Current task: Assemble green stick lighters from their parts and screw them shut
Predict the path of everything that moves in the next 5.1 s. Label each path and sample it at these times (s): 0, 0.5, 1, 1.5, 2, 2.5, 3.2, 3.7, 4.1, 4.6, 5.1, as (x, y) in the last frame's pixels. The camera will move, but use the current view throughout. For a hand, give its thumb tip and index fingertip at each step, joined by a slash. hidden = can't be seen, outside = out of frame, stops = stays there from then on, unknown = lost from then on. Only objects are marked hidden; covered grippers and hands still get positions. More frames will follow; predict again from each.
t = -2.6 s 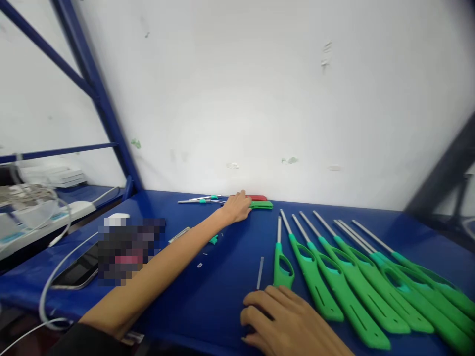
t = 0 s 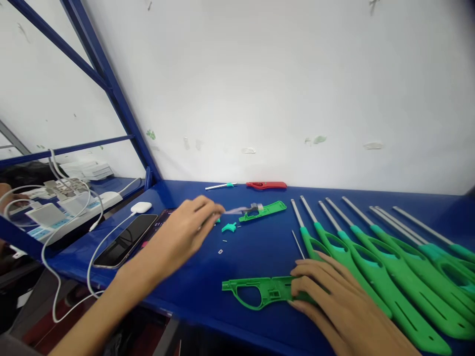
green lighter casing bottom half: (266, 290) (267, 288) (265, 290) (265, 290) (266, 291) (266, 291) (266, 292) (267, 294) (268, 296) (270, 298) (271, 301)
metal nozzle tube with teal collar and wires: (221, 214) (212, 283) (218, 283) (219, 284) (221, 283) (213, 283) (213, 283) (206, 282) stops
teal plastic trigger: (229, 227) (229, 227) (229, 227) (229, 227) (229, 227) (229, 227) (227, 232) (254, 288) (252, 289) (261, 293) (260, 292)
left hand: (218, 216)/(224, 212) (225, 290)/(231, 273) (214, 284)/(227, 289) (215, 282)/(229, 289) (214, 282)/(228, 289) (222, 249)/(226, 238) (216, 234)/(221, 232) (226, 283)/(249, 285) (225, 287)/(247, 287) (237, 288)/(254, 285) (241, 284)/(252, 286)
right hand: (299, 295)/(295, 293) (296, 300)/(291, 292) (297, 303)/(292, 293) (296, 301)/(289, 293) (282, 292)/(274, 292) (290, 291)/(274, 293) (292, 294)/(274, 293) (286, 296)/(275, 293) (288, 298)/(274, 291) (291, 303)/(276, 299) (288, 304)/(276, 298)

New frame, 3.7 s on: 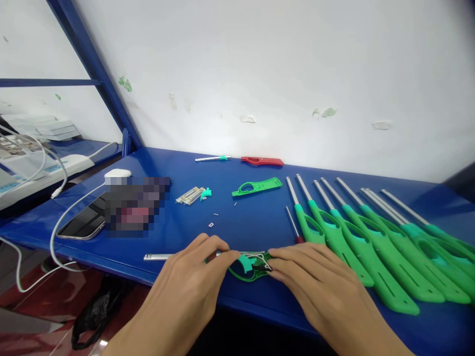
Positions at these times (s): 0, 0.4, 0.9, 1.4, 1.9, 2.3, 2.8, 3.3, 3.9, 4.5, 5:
green lighter casing bottom half: (260, 268) (261, 269) (262, 271) (264, 273) (263, 274) (264, 276) stops
teal plastic trigger: (247, 262) (245, 263) (254, 267) stops
left hand: (218, 257)/(242, 259) (217, 261)/(241, 262) (229, 262)/(248, 260) (234, 259)/(246, 261) (236, 262)/(245, 265) (236, 260)/(244, 265) (234, 260)/(244, 266) (235, 260)/(246, 265) (234, 263)/(248, 265) stops
right hand: (282, 271)/(270, 267) (282, 271)/(269, 266) (285, 276)/(269, 272) (282, 277)/(270, 271) (280, 275)/(271, 275) (279, 276)/(274, 279) (279, 275)/(273, 276) (279, 280)/(270, 280) (278, 280)/(273, 279) (286, 281)/(270, 274) (288, 280)/(265, 267)

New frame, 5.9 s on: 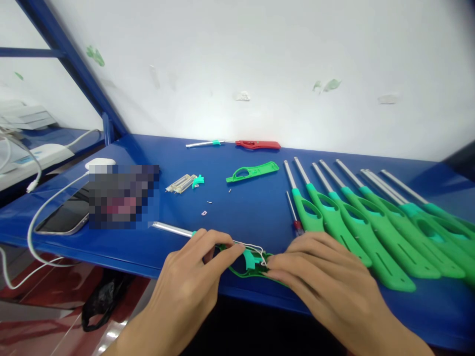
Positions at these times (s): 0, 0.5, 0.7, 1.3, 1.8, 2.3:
green lighter casing bottom half: (258, 268) (259, 265) (259, 266) (259, 266) (266, 271) (270, 274)
left hand: (214, 251)/(244, 249) (220, 248)/(243, 246) (220, 246)/(243, 245) (215, 249)/(242, 247) (240, 267)/(248, 255) (248, 277)/(248, 261)
right hand: (279, 268)/(270, 269) (277, 270)/(267, 276) (277, 270)/(267, 274) (273, 274)/(267, 274) (281, 265)/(270, 256) (281, 260)/(269, 259)

